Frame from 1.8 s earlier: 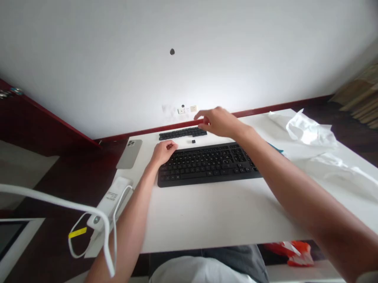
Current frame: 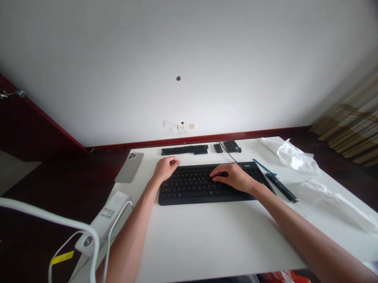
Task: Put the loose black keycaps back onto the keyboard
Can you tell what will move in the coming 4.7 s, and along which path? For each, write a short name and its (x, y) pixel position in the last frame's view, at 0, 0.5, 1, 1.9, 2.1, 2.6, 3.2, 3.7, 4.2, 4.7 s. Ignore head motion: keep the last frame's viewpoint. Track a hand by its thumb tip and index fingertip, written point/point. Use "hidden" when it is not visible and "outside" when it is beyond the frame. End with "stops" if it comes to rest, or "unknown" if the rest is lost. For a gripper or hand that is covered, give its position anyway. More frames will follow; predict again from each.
right hand: (213, 179)/(210, 178) (213, 182)/(210, 182) (213, 183)/(210, 183) (213, 181)/(210, 184) (214, 182)/(210, 185) (214, 182)/(212, 186) (214, 182)/(212, 186) (216, 185)/(216, 191) (218, 185)/(217, 191) (219, 177)/(213, 181)

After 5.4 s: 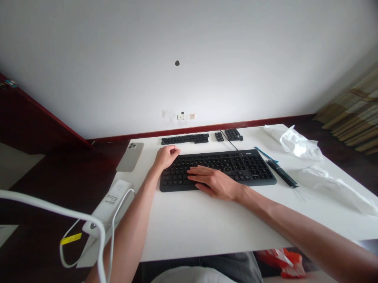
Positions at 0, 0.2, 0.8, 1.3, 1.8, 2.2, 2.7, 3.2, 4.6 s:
right hand: (198, 185)/(187, 179) (194, 197)/(182, 178) (171, 205)/(163, 177) (172, 199)/(163, 183) (174, 191)/(173, 185) (180, 191)/(175, 186) (194, 187)/(190, 184) (196, 180)/(198, 183) (216, 148)/(218, 153)

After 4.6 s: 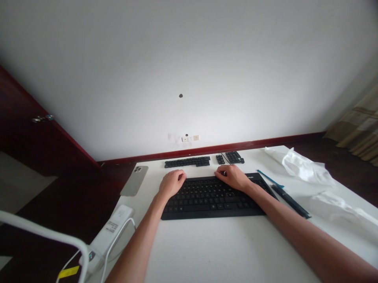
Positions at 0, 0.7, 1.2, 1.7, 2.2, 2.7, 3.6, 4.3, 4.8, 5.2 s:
black keycap: hidden hidden hidden hidden (199, 168) (197, 169) (209, 178) (213, 182) (215, 182) (218, 192)
left hand: (185, 175)/(185, 180) (185, 175)/(186, 178) (199, 167)/(201, 164) (200, 168)/(203, 164) (202, 170)/(202, 168) (198, 172)/(202, 167) (213, 179)/(218, 167) (189, 168)/(191, 168) (172, 165)/(173, 165) (173, 165)/(174, 166)
right hand: (216, 172)/(218, 177) (215, 172)/(218, 177) (216, 171)/(219, 176) (215, 171)/(219, 177) (216, 172)/(218, 176) (215, 172)/(218, 176) (214, 178)/(215, 178) (215, 181)/(213, 183) (215, 181)/(216, 183) (217, 192)/(218, 192)

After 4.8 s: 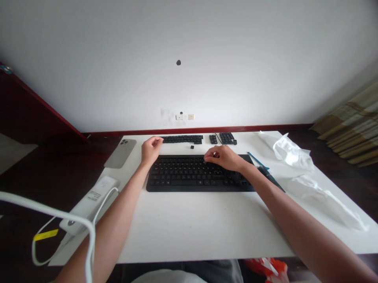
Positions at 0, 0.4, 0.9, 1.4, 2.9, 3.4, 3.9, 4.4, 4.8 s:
black keycap: (205, 160) (206, 170) stops
right hand: (205, 159)/(205, 161) (206, 169)/(206, 170) (206, 169)/(208, 171) (206, 171)/(209, 169) (204, 170)/(207, 170) (207, 175)/(203, 171) stops

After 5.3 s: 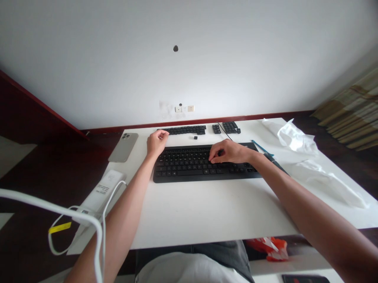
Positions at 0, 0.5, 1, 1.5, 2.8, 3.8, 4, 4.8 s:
right hand: (213, 162)/(211, 162) (213, 163)/(210, 163) (213, 165)/(209, 156) (213, 163)/(211, 154) (212, 164)/(210, 157) (211, 163)/(213, 158) (211, 165)/(213, 159) (214, 164)/(213, 161)

